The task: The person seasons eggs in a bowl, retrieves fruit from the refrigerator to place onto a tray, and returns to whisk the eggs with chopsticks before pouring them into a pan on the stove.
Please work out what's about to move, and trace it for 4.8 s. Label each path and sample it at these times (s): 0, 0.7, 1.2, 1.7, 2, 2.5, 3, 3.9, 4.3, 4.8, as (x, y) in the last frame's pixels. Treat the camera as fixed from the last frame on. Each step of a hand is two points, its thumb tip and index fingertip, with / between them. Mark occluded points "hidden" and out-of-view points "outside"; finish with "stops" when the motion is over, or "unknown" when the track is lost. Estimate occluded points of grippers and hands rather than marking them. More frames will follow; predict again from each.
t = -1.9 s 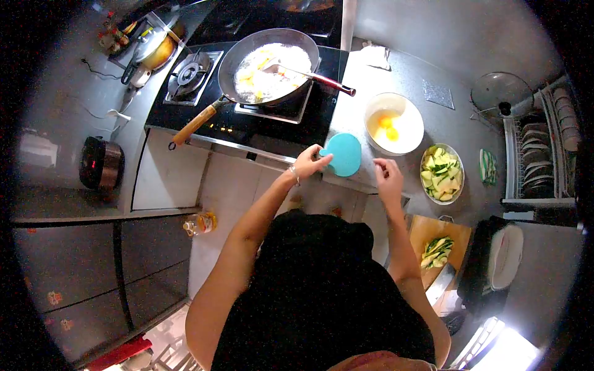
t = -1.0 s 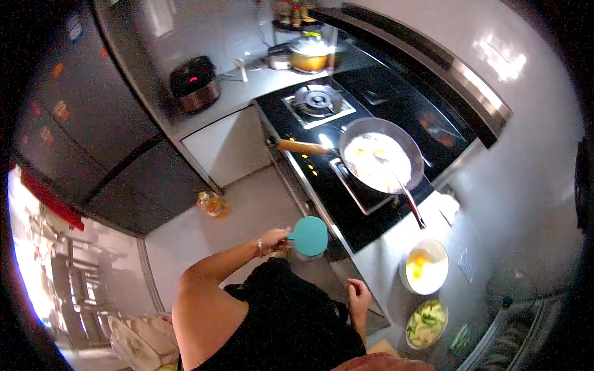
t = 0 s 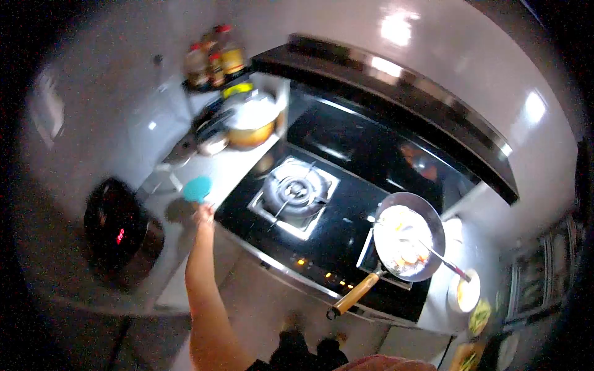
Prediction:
left hand: (206, 199)/(205, 198) (245, 284)/(244, 291) outside outside unknown
right hand: outside/(370, 370) outside outside outside outside (94, 360)/(95, 358) (98, 358)/(99, 355) (100, 370)/(98, 370) outside outside

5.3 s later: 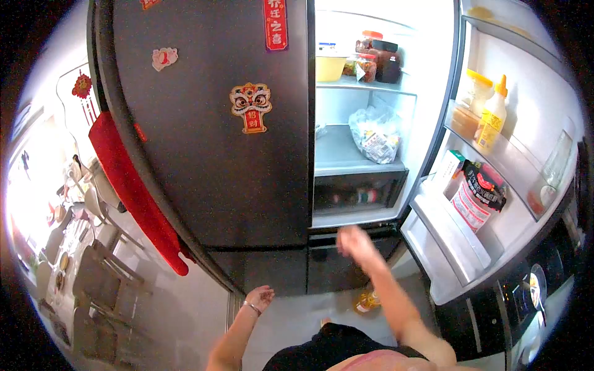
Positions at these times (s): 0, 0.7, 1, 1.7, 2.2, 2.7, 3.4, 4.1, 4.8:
dark grey refrigerator door (right-hinged): (506, 167) (506, 167) (506, 167) (506, 167) (506, 167) (506, 167) (453, 218) (427, 187) hidden
clear plastic fruit bag: hidden hidden hidden (393, 12) (342, 266) (322, 299) (297, 324) (266, 330) (200, 332)
left hand: (265, 288)/(266, 286) (266, 260)/(269, 260) (268, 249)/(275, 247) (269, 249)/(271, 242) (334, 260)/(326, 232) (302, 279)/(307, 276) (265, 301)/(264, 304) (243, 320)/(243, 324) (200, 317)/(198, 320)
right hand: (346, 245)/(347, 245) (374, 12)/(385, 4) (397, 5)/(400, 5) outside (359, 222)/(353, 225) (515, 267)/(520, 263) (452, 272)/(479, 249) (399, 216)/(406, 211) (292, 283)/(294, 279)

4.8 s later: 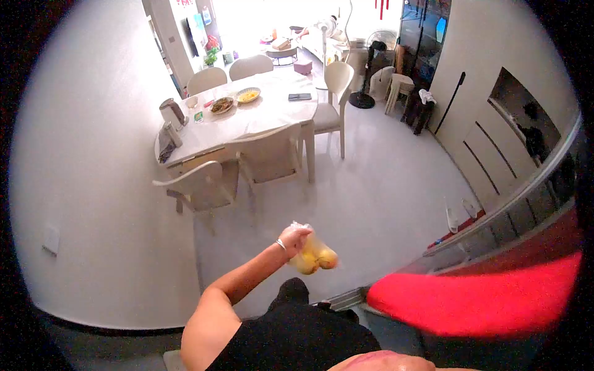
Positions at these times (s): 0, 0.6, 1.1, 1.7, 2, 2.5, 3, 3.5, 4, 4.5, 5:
clear plastic fruit bag: (313, 253) (366, 157) (396, 109) (386, 72) (374, 60) (344, 48) (314, 37) (284, 35) (264, 29) (254, 27) (245, 28)
left hand: (333, 240)/(327, 241) (377, 143)/(373, 142) (399, 104)/(398, 103) (389, 67)/(386, 69) (373, 56)/(368, 57) (339, 47)/(337, 48) (311, 35)/(310, 37) (282, 33)/(282, 34) (262, 29)/(262, 29) (252, 28)/(252, 29) (246, 27)/(245, 27)
right hand: (433, 301)/(436, 299) (396, 230)/(394, 233) (412, 107)/(411, 108) (388, 70)/(390, 72) (374, 57)/(375, 59) (342, 45)/(341, 46) (312, 36)/(311, 37) (283, 33)/(282, 35) (264, 28)/(265, 29) (253, 26)/(253, 26) (247, 27)/(247, 28)

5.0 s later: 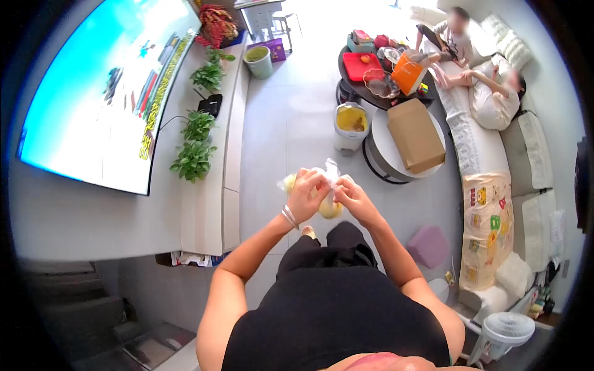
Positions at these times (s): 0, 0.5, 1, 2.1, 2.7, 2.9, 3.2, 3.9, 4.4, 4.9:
clear plastic fruit bag: (322, 195) (329, 95) (340, 50) (325, 37) (346, 38) (345, 32) (349, 31) (352, 36) (356, 39) (357, 53)
left hand: (326, 188)/(324, 188) (327, 90)/(327, 89) (333, 41)/(332, 41) (330, 31)/(325, 31) (342, 34)/(340, 31) (339, 31)/(340, 29) (337, 31)/(340, 31) (347, 34)/(345, 33) (353, 34)/(355, 39) (355, 40)/(355, 40)
right hand: (331, 193)/(331, 187) (337, 88)/(344, 94) (345, 46)/(349, 51) (343, 39)/(344, 38) (355, 37)/(357, 34) (357, 32)/(358, 29) (357, 32)/(357, 30) (365, 41)/(366, 41) (374, 45)/(371, 47) (360, 63)/(358, 59)

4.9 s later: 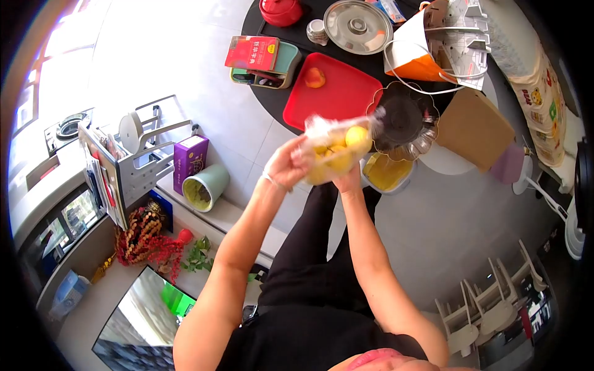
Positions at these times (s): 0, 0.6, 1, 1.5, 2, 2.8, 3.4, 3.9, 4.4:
clear plastic fruit bag: (336, 147) (334, 124) (326, 123) (323, 112) (283, 146) (283, 165) (294, 164) (344, 239) (423, 309)
yellow pear: hidden hidden (320, 104) (334, 77) stops
yellow pear: hidden hidden (337, 103) (359, 90) stops
yellow pear: hidden hidden hidden hidden (356, 108) (346, 99) (345, 107) stops
left hand: (302, 136)/(305, 138) (316, 115)/(313, 107) (302, 109)/(303, 110) (287, 103)/(292, 96) (263, 158)/(265, 150) (262, 180)/(269, 172) (273, 177)/(280, 172) (334, 222)/(336, 216) (425, 305)/(427, 300)
right hand: (352, 146)/(337, 137) (343, 137)/(333, 136) (354, 137)/(347, 142) (351, 126)/(341, 133) (300, 160)/(301, 155) (353, 99)/(349, 113) (336, 117)/(341, 113) (349, 257)/(355, 226) (425, 311)/(427, 305)

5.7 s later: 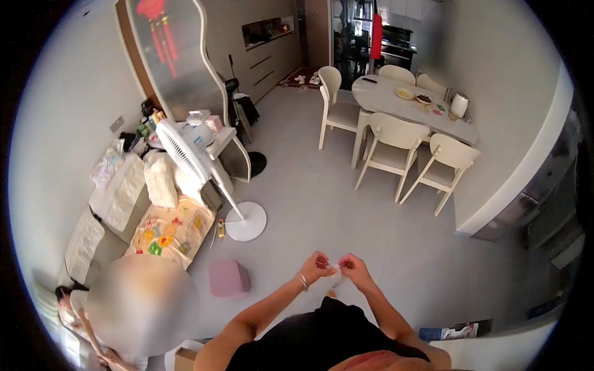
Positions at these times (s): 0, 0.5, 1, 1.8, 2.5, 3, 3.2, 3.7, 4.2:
clear plastic fruit bag: (335, 272) (315, 166) (309, 111) (295, 70) (317, 55) (342, 51) (353, 53) (381, 53) (402, 53)
left hand: (332, 269)/(330, 262) (311, 166)/(314, 166) (304, 114)/(307, 111) (293, 69)/(293, 71) (315, 54)/(316, 56) (341, 50)/(342, 51) (353, 53)/(354, 54) (380, 53)/(382, 54) (400, 53)/(402, 54)
right hand: (341, 270)/(340, 264) (322, 160)/(319, 158) (310, 107)/(307, 109) (298, 68)/(297, 68) (318, 54)/(319, 54) (341, 50)/(343, 51) (353, 53)/(355, 53) (382, 51)/(383, 51) (402, 53)/(403, 53)

